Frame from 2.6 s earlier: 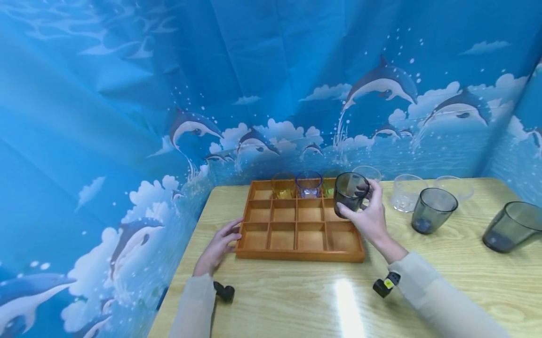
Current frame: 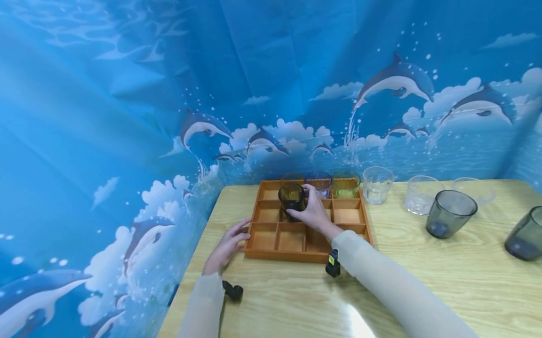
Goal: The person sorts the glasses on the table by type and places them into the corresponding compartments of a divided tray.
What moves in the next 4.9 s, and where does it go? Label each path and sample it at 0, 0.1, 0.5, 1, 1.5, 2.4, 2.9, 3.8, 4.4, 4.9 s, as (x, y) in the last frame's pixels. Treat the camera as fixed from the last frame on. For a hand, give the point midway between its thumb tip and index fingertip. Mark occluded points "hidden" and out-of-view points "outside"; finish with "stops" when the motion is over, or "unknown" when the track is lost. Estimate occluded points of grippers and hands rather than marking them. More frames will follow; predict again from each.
right hand: (294, 198) (294, 198) (299, 198) (313, 205) (333, 205) (375, 213) (404, 222) (470, 221) (461, 208) (455, 205)

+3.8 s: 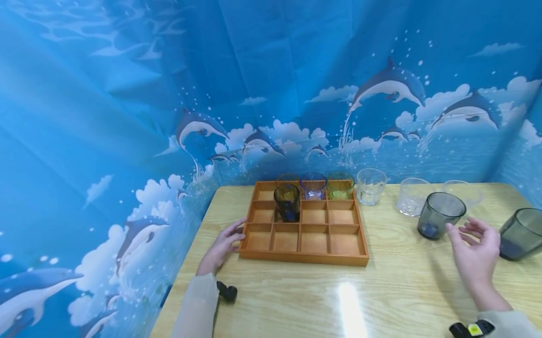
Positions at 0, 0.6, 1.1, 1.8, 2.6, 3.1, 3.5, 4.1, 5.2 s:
smoky gray glass: (440, 215) (440, 215) (440, 214) (428, 214) (406, 212) (384, 208) (366, 204) (343, 199) (317, 201)
right hand: (459, 222) (451, 210) (445, 206) (432, 206) (409, 205) (388, 202) (368, 196) (345, 190) (317, 193)

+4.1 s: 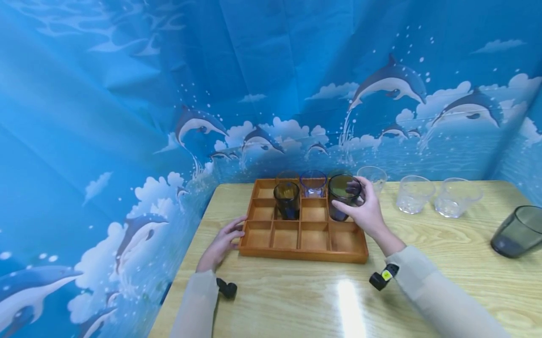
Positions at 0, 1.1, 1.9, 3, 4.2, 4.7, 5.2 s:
smoky gray glass: (343, 197) (317, 199) stops
right hand: (345, 188) (317, 191) (316, 197) (341, 202) (403, 219) (444, 226) (493, 235)

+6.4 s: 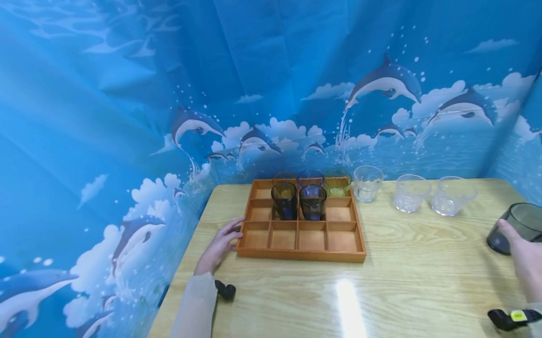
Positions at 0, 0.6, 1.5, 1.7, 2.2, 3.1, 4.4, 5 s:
smoky gray glass: (515, 228) (513, 227) (475, 220) (465, 220) (436, 220) (381, 204) (342, 198) (342, 201)
right hand: (541, 225) (537, 222) (484, 213) (472, 212) (441, 212) (384, 195) (343, 189) (344, 194)

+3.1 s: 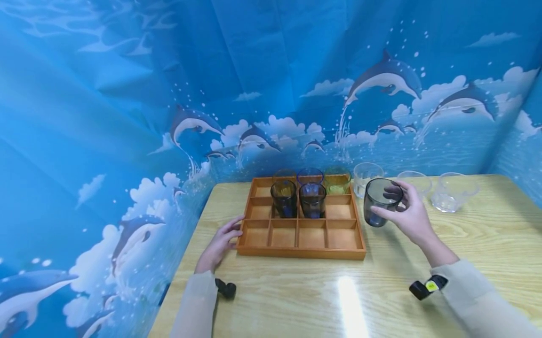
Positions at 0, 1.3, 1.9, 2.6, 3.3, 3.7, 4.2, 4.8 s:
smoky gray glass: (381, 202) (342, 196) stops
right hand: (383, 193) (343, 187) (344, 192) (347, 195) (358, 198) (371, 194) (376, 180) (372, 174)

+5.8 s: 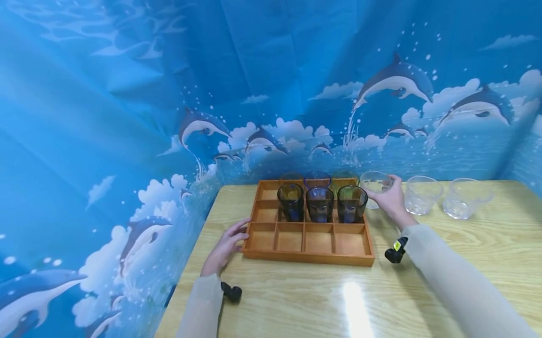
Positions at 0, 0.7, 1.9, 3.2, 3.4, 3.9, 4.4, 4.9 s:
clear glass: (374, 190) (380, 200) (379, 215) (295, 226) (289, 228) (286, 232) stops
right hand: (377, 181) (382, 191) (381, 209) (296, 222) (290, 223) (286, 230) (292, 229) (307, 232)

